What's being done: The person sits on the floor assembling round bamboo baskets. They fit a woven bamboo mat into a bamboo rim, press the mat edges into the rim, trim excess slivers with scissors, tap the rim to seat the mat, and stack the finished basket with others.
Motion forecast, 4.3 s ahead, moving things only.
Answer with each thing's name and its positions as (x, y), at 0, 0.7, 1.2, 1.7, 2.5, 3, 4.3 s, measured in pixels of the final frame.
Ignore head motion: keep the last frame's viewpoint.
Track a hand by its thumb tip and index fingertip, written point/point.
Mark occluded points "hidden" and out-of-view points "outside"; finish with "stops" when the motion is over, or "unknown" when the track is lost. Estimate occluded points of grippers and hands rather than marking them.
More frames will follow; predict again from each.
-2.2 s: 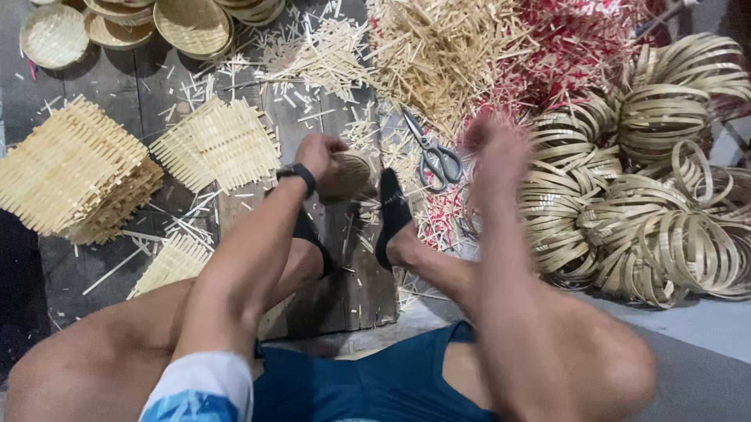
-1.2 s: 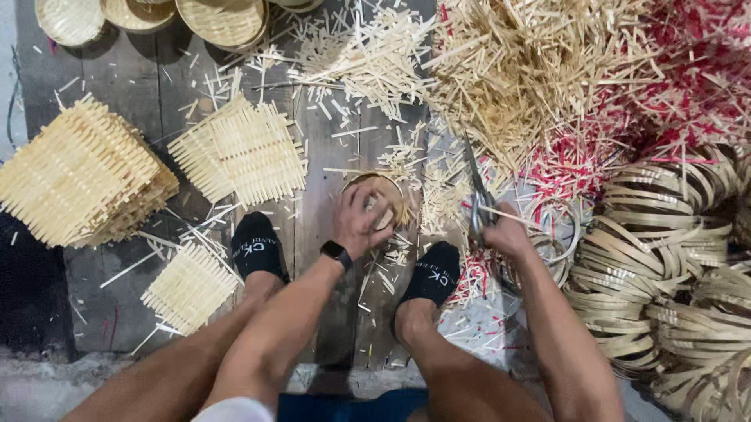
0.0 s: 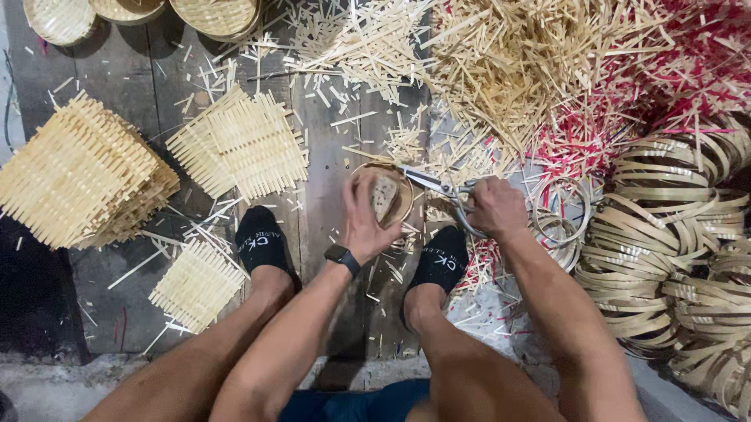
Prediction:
large metal scissors: (446, 191) (440, 188) (440, 188) (438, 189) (449, 194) (454, 191) (467, 190)
round wooden mold with block base: (383, 197) (385, 196) (388, 199) (388, 200) (382, 197) (386, 202) (387, 214)
left hand: (393, 217)/(380, 176) (383, 214)/(398, 181) (397, 224)/(404, 192) (399, 224)/(392, 179) (389, 217)/(381, 179) (380, 223)/(395, 186) (386, 228)/(383, 190)

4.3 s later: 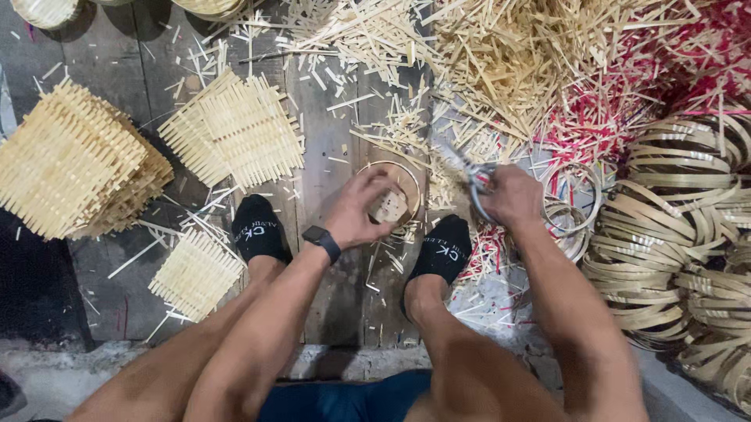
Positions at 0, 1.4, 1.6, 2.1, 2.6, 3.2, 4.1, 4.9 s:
large metal scissors: (472, 176) (494, 153) stops
round wooden mold with block base: (388, 202) (393, 197) (383, 191) (380, 198) (393, 207) (420, 212) (426, 218) (427, 213)
small round bamboo basket: (387, 195) (393, 198) (387, 196) (380, 198) (383, 194) (349, 199) (376, 196) (367, 198)
left hand: (387, 216)/(384, 177) (370, 184)/(377, 188) (361, 198)/(370, 193) (365, 208)/(372, 205) (369, 179)/(374, 180) (314, 161)/(327, 165) (350, 160)/(354, 155) (331, 159)/(344, 165)
right hand: (472, 190)/(494, 184) (423, 196)/(423, 199) (422, 202)/(418, 204) (407, 209)/(410, 212) (385, 214)/(407, 191) (433, 209)/(432, 193) stops

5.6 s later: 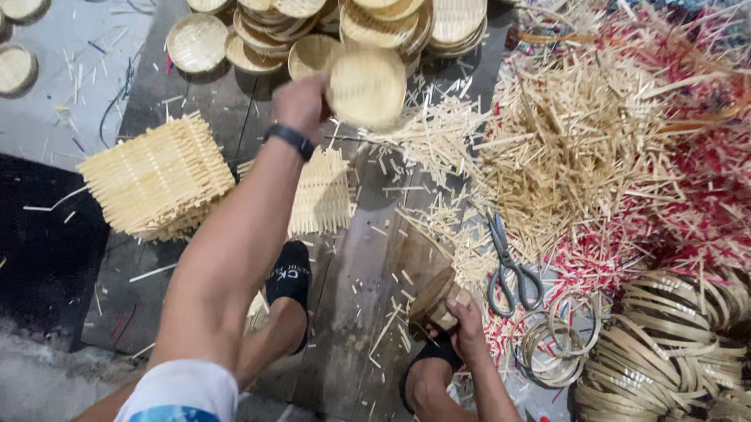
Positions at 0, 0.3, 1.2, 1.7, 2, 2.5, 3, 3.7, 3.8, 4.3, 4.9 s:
round wooden mold with block base: (439, 301) (437, 300) (402, 268) (402, 268) hidden hidden hidden hidden hidden hidden hidden
small round bamboo basket: (366, 86) outside stops
woven bamboo mat: (317, 191) (317, 191) (314, 189) (401, 223) (410, 266) (402, 266) (396, 283) (403, 292) (406, 293) (411, 276) (411, 276)
thin bamboo rim hoop: hidden hidden hidden hidden hidden hidden hidden hidden hidden (551, 368) (489, 341)
left hand: (326, 68)/(331, 72) (397, 126)/(393, 127) (316, 201)/(274, 192) (374, 248)/(379, 247) (393, 294)/(388, 275) (367, 266)/(358, 253) (372, 309)/(375, 304) (369, 302)/(373, 293) (368, 302)/(372, 296) (383, 340)/(385, 335) (466, 308)/(475, 289)
right hand: (453, 302)/(444, 291) (452, 300)/(445, 287) (442, 284)/(431, 287) (476, 272)/(448, 267) (431, 275)/(438, 270) (424, 277)/(438, 271) (414, 282)/(427, 277) (412, 280)/(427, 272) (413, 281)/(427, 272) (529, 352)/(549, 353) (525, 363)/(521, 353)

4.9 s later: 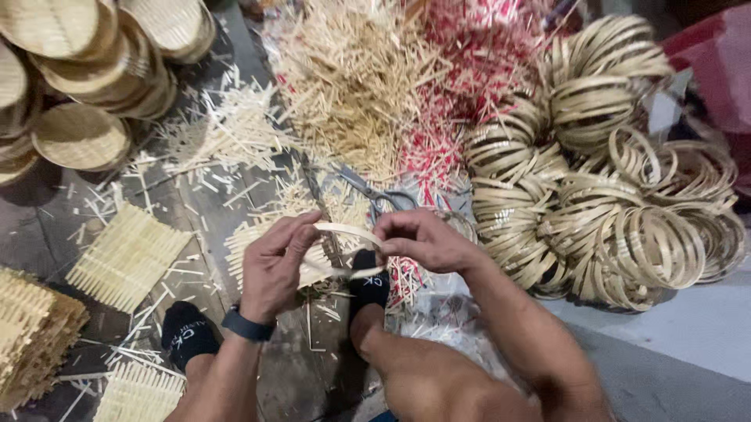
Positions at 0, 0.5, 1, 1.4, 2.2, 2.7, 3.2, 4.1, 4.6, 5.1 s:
thin bamboo rim hoop: (346, 250) (325, 306) (295, 270) (239, 229) (286, 236) (286, 240) (285, 235) (289, 238) (295, 242) (296, 243)
left hand: (308, 237)/(310, 218) (253, 219)/(283, 260) (206, 208)/(241, 227) (172, 202)/(187, 214) (246, 234)/(244, 233) (253, 246)/(247, 242) (251, 240)/(248, 234) (256, 240)/(249, 240) (273, 210)/(273, 208) (280, 207)/(278, 215)
right hand: (382, 246)/(378, 241) (291, 273)/(284, 263) (240, 234)/(235, 221) (267, 168)/(258, 197) (312, 216)/(315, 212) (312, 224)/(317, 215) (311, 215)/(314, 210) (312, 221)/(316, 213) (295, 267)/(297, 284) (310, 223)/(319, 229)

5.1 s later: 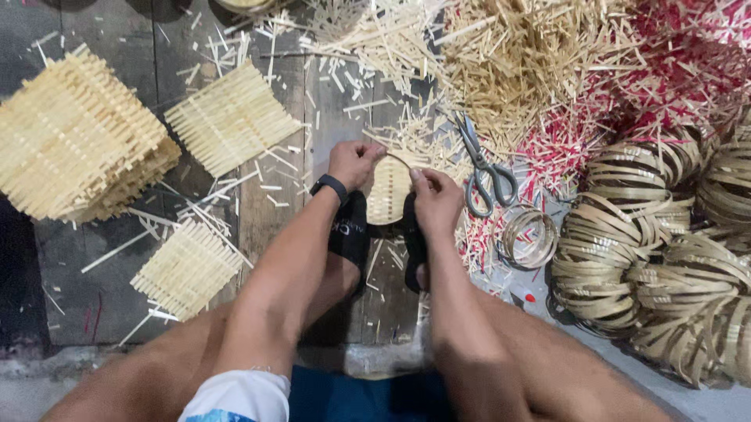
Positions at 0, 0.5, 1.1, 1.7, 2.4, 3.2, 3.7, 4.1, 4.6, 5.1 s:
large metal scissors: (482, 168) (482, 168) (482, 168) (482, 168) (474, 189) (441, 181) (434, 179) (433, 180) (435, 180) (438, 183)
round wooden mold with block base: hidden hidden hidden (391, 169) (395, 183) (391, 186) stops
woven bamboo mat: (386, 190) (386, 190) (371, 189) (410, 200) (412, 175) (403, 179) stops
thin bamboo rim hoop: (386, 188) (382, 181) (367, 184) (393, 184) (392, 181) (388, 183) stops
left hand: (387, 145)/(378, 151) (382, 142)/(367, 139) (347, 156)/(345, 158) (374, 192)/(385, 181) (401, 207)/(403, 157) (392, 210)/(391, 164) (391, 214)/(408, 178) (401, 210)/(412, 183) (390, 216)/(403, 192) (382, 210)/(389, 168)
right hand: (412, 175)/(415, 184) (395, 150)/(406, 151) (360, 146)/(372, 146) (510, 191)/(514, 187) (464, 213)/(474, 209) (446, 200)/(469, 187) (449, 195)/(464, 183) (446, 196)/(465, 184) (453, 189)/(464, 178) (456, 196)/(466, 189)

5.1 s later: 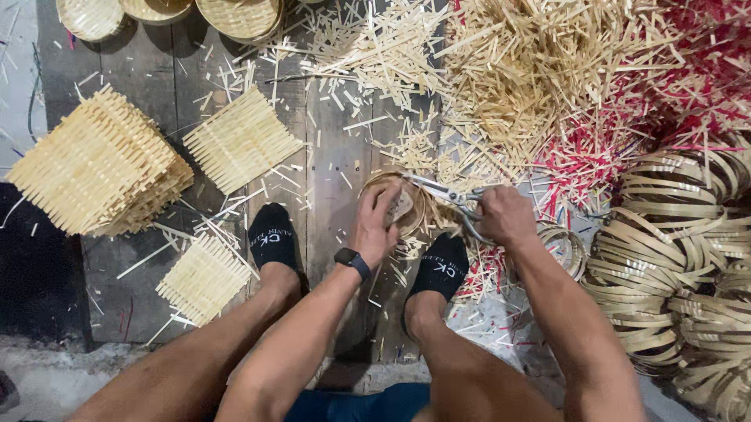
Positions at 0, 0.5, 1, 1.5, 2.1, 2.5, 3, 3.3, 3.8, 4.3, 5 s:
large metal scissors: (453, 198) (454, 199) (462, 192) (475, 190) (493, 178) stops
round wooden mold with block base: (395, 205) (393, 202) (391, 202) (393, 207) (407, 228) (400, 212) (395, 211) (393, 206) (415, 217) (426, 228) (404, 214)
woven bamboo mat: (392, 204) (386, 202) (386, 199) (389, 201) (407, 214) (397, 217) (391, 211) (387, 206) (404, 199) (347, 190) hidden
thin bamboo rim hoop: (392, 204) (386, 202) (386, 199) (389, 201) (407, 209) (397, 216) (391, 210) (387, 205) (404, 197) (347, 190) hidden
left hand: (390, 227)/(395, 184) (408, 222)/(393, 185) (404, 221)/(407, 189) (391, 220)/(396, 189) (400, 189)/(401, 184) (379, 188)/(382, 188) (369, 213)/(372, 212) (365, 215)/(366, 205) (396, 198)/(395, 183) (329, 149)/(330, 160) (389, 188)/(383, 190)
right hand: (474, 211)/(486, 203) (468, 211)/(484, 199) (472, 203)/(487, 196) (481, 209)/(498, 208) (425, 206)/(426, 201) (428, 212)/(425, 217) (419, 217)/(421, 221) (424, 213)/(425, 218) (404, 219)/(412, 213) (439, 228)/(429, 222) (438, 204)/(412, 195)

